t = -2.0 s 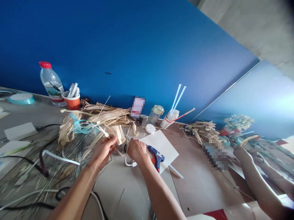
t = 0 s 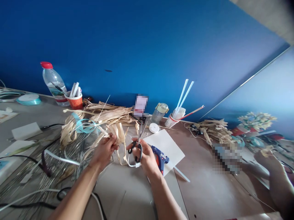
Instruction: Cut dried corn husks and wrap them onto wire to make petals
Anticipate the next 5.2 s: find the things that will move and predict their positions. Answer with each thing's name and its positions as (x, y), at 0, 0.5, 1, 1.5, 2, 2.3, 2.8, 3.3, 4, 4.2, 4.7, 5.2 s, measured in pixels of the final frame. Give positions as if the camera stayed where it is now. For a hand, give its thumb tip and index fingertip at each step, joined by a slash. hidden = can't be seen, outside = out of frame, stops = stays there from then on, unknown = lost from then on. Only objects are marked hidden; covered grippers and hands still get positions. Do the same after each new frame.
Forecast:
black-handled scissors: (138, 143) (142, 142) (136, 148) (126, 158) (126, 156) (125, 157) (124, 157) (124, 156) (122, 156) (122, 157) (122, 157) (124, 158)
left hand: (118, 135)/(115, 141) (121, 137)/(118, 144) (118, 135)/(114, 141) (118, 135)/(114, 143) (120, 136)/(117, 140) (119, 136)/(117, 140) (120, 136)/(116, 142) (120, 136)/(116, 143) (119, 135)/(115, 145) stops
right hand: (134, 148)/(132, 141) (140, 142)/(139, 138) (135, 149)/(129, 146) (121, 161)/(120, 157) (121, 159)/(119, 156) (119, 160)/(118, 158) (116, 161)/(117, 158) (117, 159)/(116, 159) (117, 160)/(117, 161) (117, 163)/(117, 162) (117, 164)/(117, 161) (119, 161)/(119, 160)

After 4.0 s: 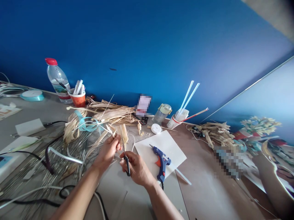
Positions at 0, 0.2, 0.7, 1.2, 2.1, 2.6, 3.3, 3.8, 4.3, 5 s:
black-handled scissors: (125, 156) (125, 156) (125, 156) (127, 158) (128, 155) (129, 154) (132, 153) (146, 143) (151, 141) (150, 144)
dried corn husk piece: (122, 134) (121, 134) (120, 135) (121, 137) (126, 139) (126, 141) (126, 145) (135, 151) (138, 148) (136, 143)
wire stem with pale husk bud: (110, 130) (110, 131) (111, 131) (113, 131) (118, 134) (117, 134) (117, 134) (128, 145) (124, 139) (119, 135)
left hand: (122, 135)/(118, 145) (121, 135)/(118, 145) (121, 135)/(117, 146) (124, 137)/(119, 146) (126, 140)/(122, 148) unknown
right hand: (120, 160)/(120, 161) (120, 163)/(120, 161) (119, 163)/(120, 161) (122, 161)/(121, 160) (123, 158)/(123, 159) (122, 157)/(123, 159) (128, 152)/(127, 155) (139, 146)/(143, 140) (143, 143)/(147, 139) (144, 144)/(148, 141)

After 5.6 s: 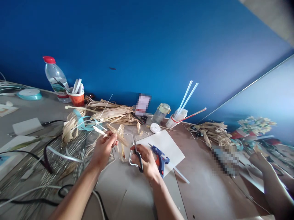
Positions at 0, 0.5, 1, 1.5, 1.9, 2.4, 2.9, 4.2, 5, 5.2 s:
black-handled scissors: (136, 153) (132, 159) (132, 158) (131, 157) (132, 158) (136, 152) (141, 147) (134, 162) stops
dried corn husk piece: (120, 138) (119, 137) (119, 136) (118, 136) (118, 136) (118, 136) (128, 145) (119, 139) stops
wire stem with pale husk bud: (101, 131) (97, 131) (100, 131) (100, 131) (100, 131) (101, 130) (112, 135) (105, 131) stops
left hand: (118, 134)/(115, 139) (115, 132)/(113, 136) (118, 133)/(114, 138) (118, 133)/(114, 139) (118, 133)/(114, 139) (118, 134)/(114, 140) (126, 140)/(124, 144) (118, 135)/(115, 141) (119, 135)/(116, 142) unknown
right hand: (132, 157)/(131, 151) (128, 163)/(126, 161) (127, 162)/(125, 161) (125, 161)/(125, 162) (125, 163)/(125, 162) (130, 154)/(130, 152) (133, 150)/(137, 143) (130, 170)/(129, 167) stops

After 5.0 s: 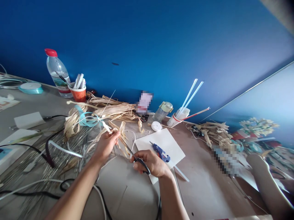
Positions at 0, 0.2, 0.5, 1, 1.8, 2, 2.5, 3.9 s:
black-handled scissors: (135, 158) (135, 158) (134, 158) (134, 158) (135, 159) (135, 159) (134, 159) (142, 154)
right hand: (132, 167)/(130, 164) (132, 168)/(130, 165) (131, 168)/(131, 165) (130, 168)/(130, 165) (131, 169)/(133, 166) (132, 169)/(133, 167) (131, 168)/(132, 166) (137, 162)/(137, 159)

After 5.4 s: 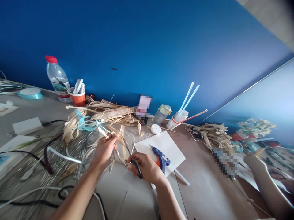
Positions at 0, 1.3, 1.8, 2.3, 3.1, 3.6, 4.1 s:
black-handled scissors: (133, 161) (132, 161) (132, 161) (132, 161) (136, 155) (138, 153) (134, 160)
right hand: (127, 167)/(128, 165) (126, 168)/(127, 165) (125, 169)/(127, 165) (125, 167)/(128, 166) (129, 158)/(130, 160) (134, 154)/(133, 155) (127, 167)/(129, 164)

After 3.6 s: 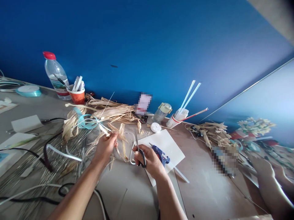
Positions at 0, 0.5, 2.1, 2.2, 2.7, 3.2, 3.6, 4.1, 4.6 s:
black-handled scissors: (138, 151) (134, 158) (144, 148) (143, 146) (132, 137) (128, 129) stops
dried corn husk piece: (118, 134) (121, 137) (122, 137) (122, 136) (124, 140) (126, 140) (127, 141) (142, 140) (143, 140)
wire stem with pale husk bud: (104, 130) (108, 131) (111, 131) (111, 131) (112, 132) (115, 135) (117, 138) (128, 137) (133, 140)
left hand: (119, 132)/(114, 141) (120, 134)/(117, 143) (125, 136)/(120, 143) stops
right hand: (133, 151)/(133, 153) (127, 165)/(129, 161) (137, 150)/(140, 139) (137, 149)/(140, 139) (129, 139)/(133, 132) (134, 133)/(130, 129) (132, 149)/(125, 136) (149, 136)/(147, 140) (145, 138)/(145, 141)

